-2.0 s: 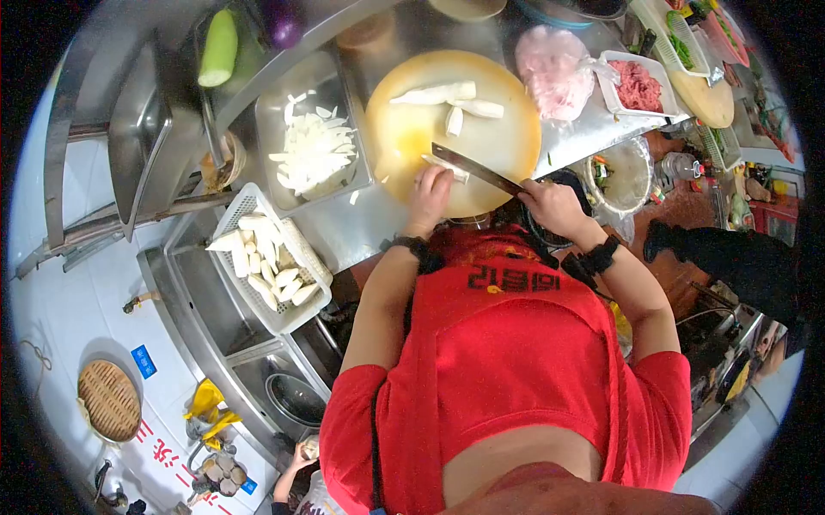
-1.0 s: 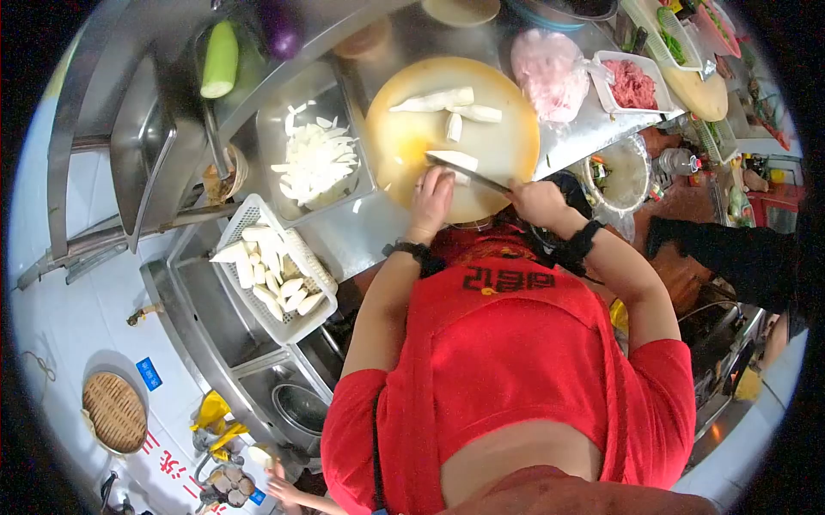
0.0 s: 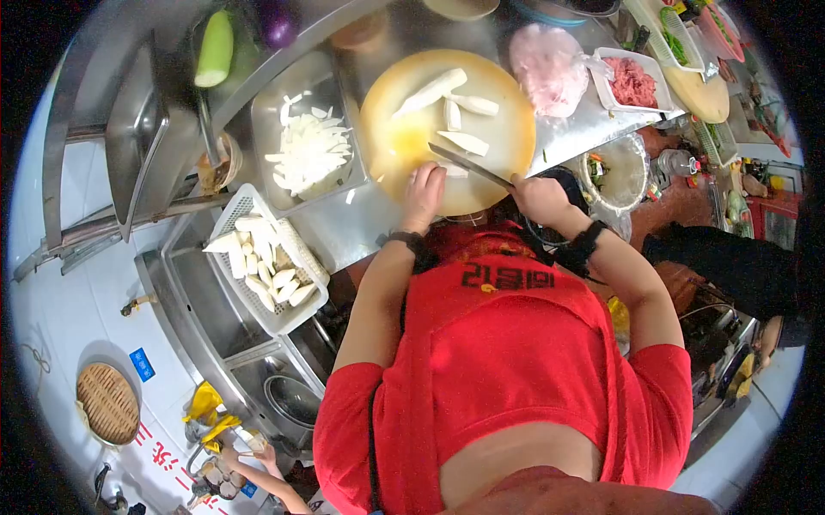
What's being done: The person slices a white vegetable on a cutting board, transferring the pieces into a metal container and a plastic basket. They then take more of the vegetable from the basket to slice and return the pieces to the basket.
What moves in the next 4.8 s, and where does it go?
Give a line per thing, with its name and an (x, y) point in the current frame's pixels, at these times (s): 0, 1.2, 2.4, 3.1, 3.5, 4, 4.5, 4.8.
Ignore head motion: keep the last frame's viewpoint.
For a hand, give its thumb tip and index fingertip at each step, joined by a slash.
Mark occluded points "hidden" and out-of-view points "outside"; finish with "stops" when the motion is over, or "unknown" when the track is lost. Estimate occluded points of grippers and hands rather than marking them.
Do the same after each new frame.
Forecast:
cleaver: (472, 166) (460, 163) (458, 163) (466, 157) (466, 158) (456, 169) stops
white vegetable piece: (449, 170) (448, 169) (445, 169) (445, 186) (447, 173) stops
right hand: (509, 190)/(518, 185) (499, 187)/(508, 181) (494, 185)/(505, 180) (503, 187)/(512, 185) (504, 188)/(513, 184) (493, 193)/(506, 187) stops

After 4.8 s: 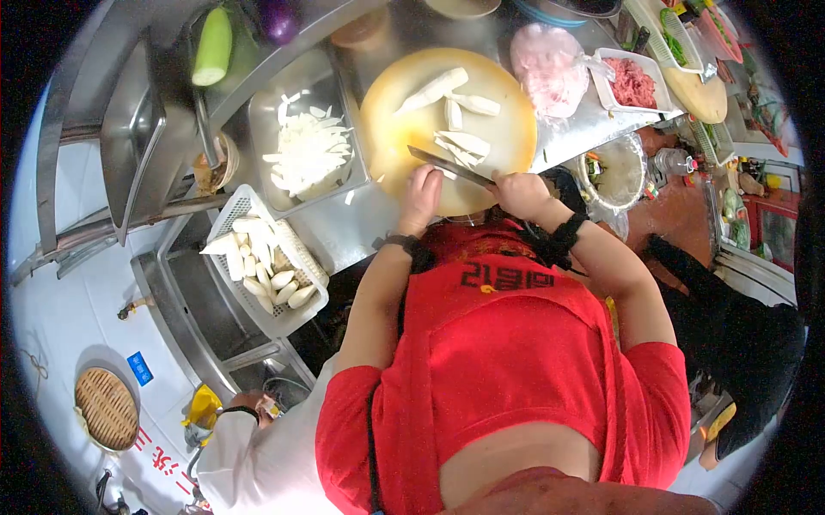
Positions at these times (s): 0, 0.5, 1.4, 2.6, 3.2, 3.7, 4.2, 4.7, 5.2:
cleaver: (452, 167) (458, 167) (456, 171) (471, 198) (484, 163) (468, 173) (467, 165) (460, 166) (455, 165)
white vegetable half: (468, 143) (468, 143) (468, 143) (466, 135) (451, 159) (442, 177) stops
left hand: (439, 179)/(439, 174) (440, 179)/(438, 174) (440, 179)/(438, 175) (468, 152)/(482, 138) (445, 173)/(435, 156) (430, 185)/(428, 173) (435, 178)/(431, 170) stops
right hand: (491, 189)/(502, 184) (497, 192)/(506, 186) (493, 194)/(504, 189) (504, 211)/(511, 204) (517, 189)/(526, 183) (508, 195)/(517, 190) (506, 189)/(517, 184) (500, 192)/(509, 187) (493, 188)/(505, 183)

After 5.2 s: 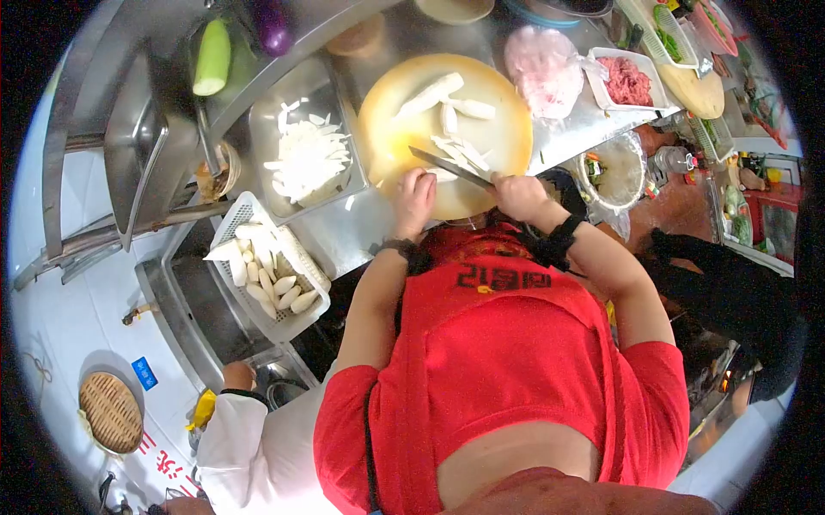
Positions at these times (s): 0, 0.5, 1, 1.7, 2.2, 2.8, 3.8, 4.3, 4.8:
cleaver: (452, 169) (452, 168) (445, 167) (436, 164) (455, 155) (453, 156) (449, 160) (445, 163) (442, 161)
right hand: (490, 191)/(502, 185) (491, 192)/(501, 187) (485, 192)/(493, 185) (480, 187)/(485, 180) (492, 183)/(502, 177) (489, 184)/(501, 179) (487, 184)/(497, 182) (486, 189)/(494, 185) (479, 185)/(489, 180)

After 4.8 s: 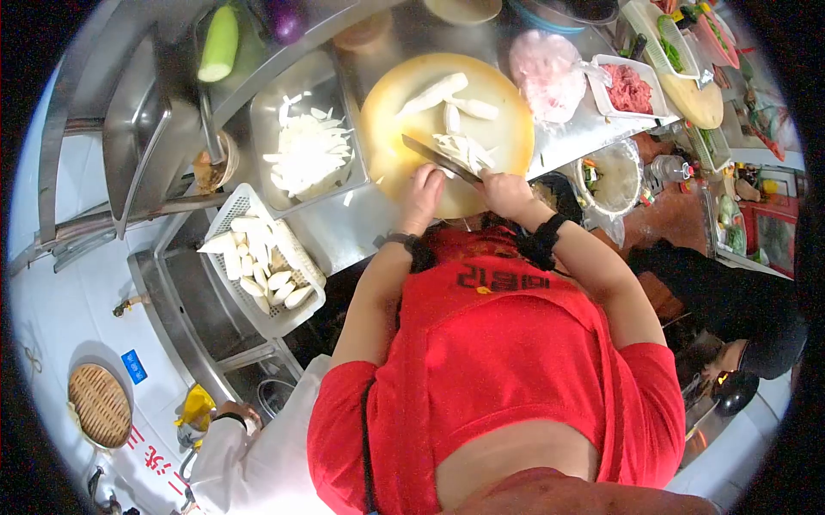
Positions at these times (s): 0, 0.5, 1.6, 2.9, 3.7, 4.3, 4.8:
cleaver: (443, 160) (444, 161) (435, 157) (455, 163) (442, 162) (463, 152) (485, 167)
left hand: (442, 180)/(441, 174) (443, 180)/(442, 174) (445, 177)/(442, 172) (442, 180)/(439, 172) (445, 179)/(443, 173) (477, 159)/(476, 149) (493, 164)/(494, 153)
right hand: (479, 185)/(490, 181) (479, 186)/(490, 181) (474, 185)/(482, 180) (492, 194)/(496, 187) (475, 191)/(486, 186) (515, 176)/(520, 160) (530, 189)/(526, 171)

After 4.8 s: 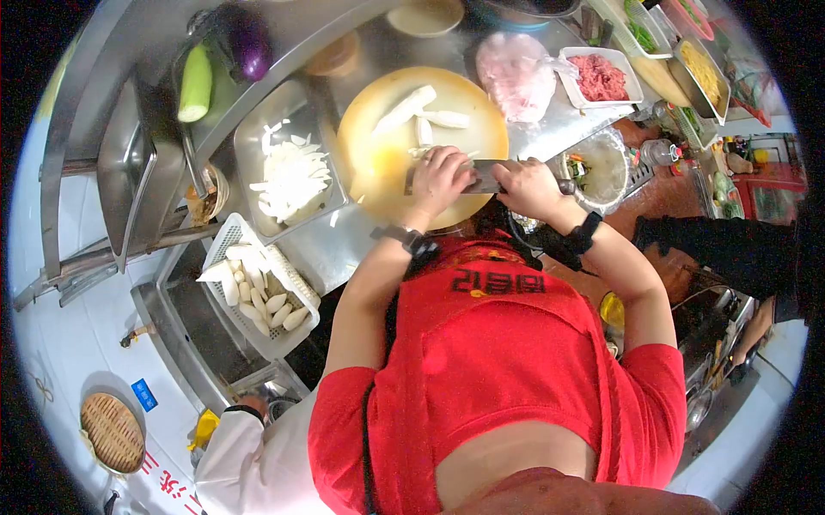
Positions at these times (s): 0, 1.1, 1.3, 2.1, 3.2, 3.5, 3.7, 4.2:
cleaver: (458, 176) (493, 162) (473, 165) (400, 157) (457, 171) (456, 168) (457, 173) (444, 180)
short white vegetable piece: (423, 130) (423, 130) (423, 130) (423, 130) (394, 172) (416, 185) stops
bunch of white vegetable slices: (442, 161) (447, 163) (437, 165) (283, 169) hidden hidden hidden hidden
left hand: (466, 172)/(466, 161) (458, 170)/(442, 147) (446, 168)/(434, 150) (298, 155)/(283, 149) (389, 186)/(381, 173) (427, 198)/(422, 187) (424, 195)/(420, 182) (422, 197)/(419, 191)
right hand: (505, 192)/(498, 175) (545, 177)/(532, 161) (517, 180)/(506, 165) (468, 174)/(465, 154) (501, 201)/(501, 192) (503, 199)/(505, 191) (496, 201)/(503, 196) (489, 206)/(496, 199)

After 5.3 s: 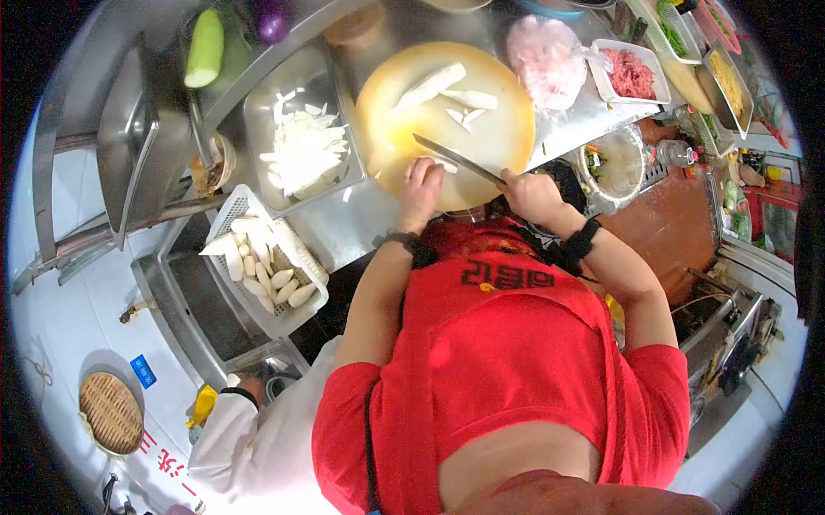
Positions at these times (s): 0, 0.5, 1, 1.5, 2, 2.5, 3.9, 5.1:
cleaver: (458, 158) (455, 161) (449, 161) (461, 163) (476, 156) (466, 159) (445, 157) (469, 160)
right hand: (497, 188)/(508, 182) (497, 189)/(506, 185) (493, 189)/(499, 185) (501, 193)/(511, 188) (514, 185)/(523, 180) (506, 186)/(515, 181) (486, 184)/(496, 179) (508, 188)/(518, 184)

